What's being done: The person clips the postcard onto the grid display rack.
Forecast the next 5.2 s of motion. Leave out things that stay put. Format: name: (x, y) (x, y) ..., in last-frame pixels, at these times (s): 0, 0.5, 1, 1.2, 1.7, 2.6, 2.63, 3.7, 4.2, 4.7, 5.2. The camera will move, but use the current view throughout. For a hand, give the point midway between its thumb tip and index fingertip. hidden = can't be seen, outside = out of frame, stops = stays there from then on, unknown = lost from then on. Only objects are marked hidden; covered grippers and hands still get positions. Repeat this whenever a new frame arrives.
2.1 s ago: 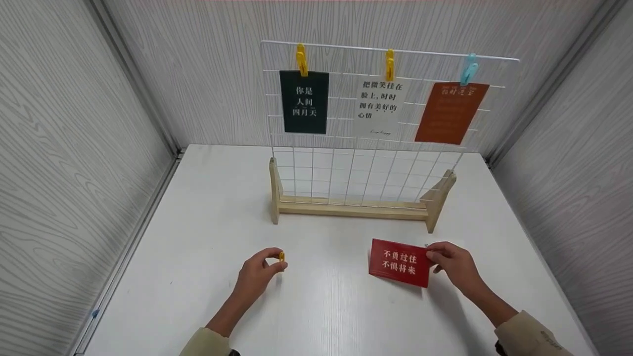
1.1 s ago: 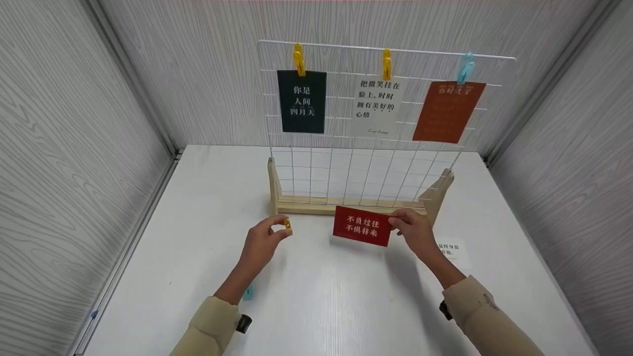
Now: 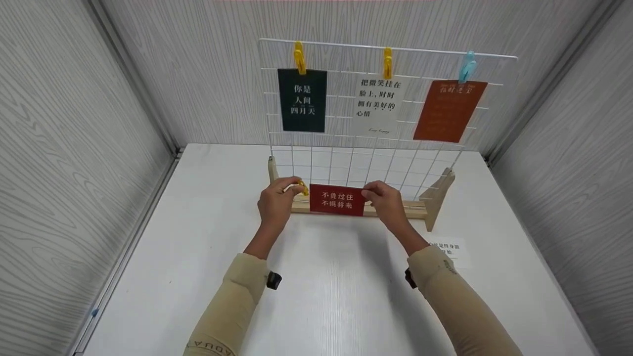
red postcard: (336, 200) (330, 193) (326, 187) (324, 184) stops
yellow clothespin: (303, 188) (307, 174) (314, 166) (316, 165) (319, 162) stops
left hand: (299, 178) (302, 162) (309, 154) (310, 152) (312, 150) (317, 150) stops
right hand: (358, 186) (351, 179) (347, 173) (344, 170) stops

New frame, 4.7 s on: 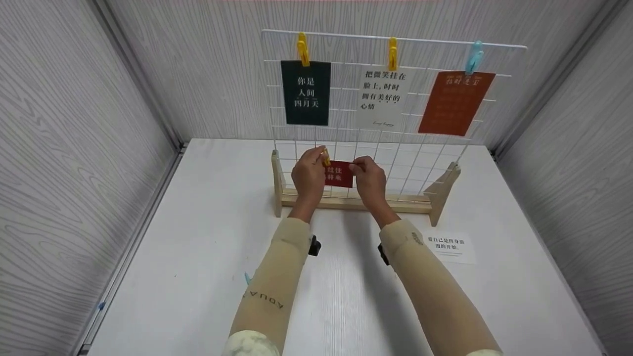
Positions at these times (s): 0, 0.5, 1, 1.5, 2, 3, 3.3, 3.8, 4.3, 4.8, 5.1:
left hand: (322, 145) (323, 145) (323, 145) (319, 148) (306, 159) (268, 212) (257, 230) (247, 254) (249, 265) stops
right hand: (347, 159) (348, 160) (348, 161) (350, 162) (357, 169) (404, 208) (420, 214) (439, 223) (449, 228) (446, 234) (454, 231)

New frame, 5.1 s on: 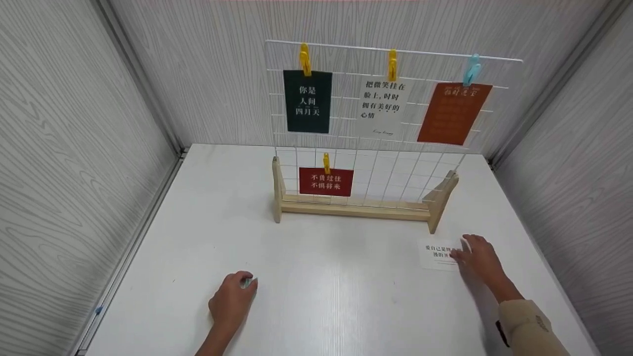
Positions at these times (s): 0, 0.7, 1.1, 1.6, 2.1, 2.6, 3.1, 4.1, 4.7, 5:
white postcard: (445, 254) (445, 255) (447, 256) (450, 254) (448, 251) (446, 254) (448, 254) (424, 248) (410, 230) (405, 228)
light blue clothespin: (246, 283) (258, 284) (266, 284) (276, 282) (276, 282) (276, 283) (278, 282) (311, 258) (344, 224) (350, 221)
left hand: (251, 274) (258, 268) (260, 266) (267, 267) (268, 266) (268, 268) (269, 269) (304, 251) (338, 218) (344, 212)
right hand: (452, 239) (454, 241) (457, 248) (459, 248) (461, 249) (461, 252) (465, 249) (443, 236) (429, 219) (424, 214)

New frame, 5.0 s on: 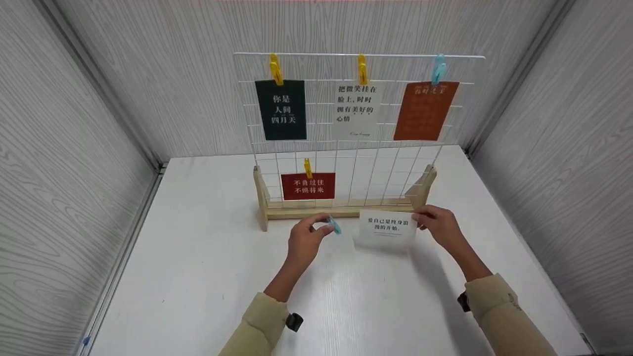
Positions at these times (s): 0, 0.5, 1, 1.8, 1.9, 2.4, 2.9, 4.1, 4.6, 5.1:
white postcard: (387, 228) (384, 221) (382, 212) (382, 193) (382, 191) (383, 185) stops
light blue clothespin: (334, 225) (342, 208) (359, 192) (374, 173) (374, 172) (377, 167) stops
left hand: (329, 216) (337, 198) (353, 182) (368, 164) (369, 162) (372, 159) stops
right hand: (407, 210) (404, 203) (402, 194) (400, 178) (400, 176) (400, 171) stops

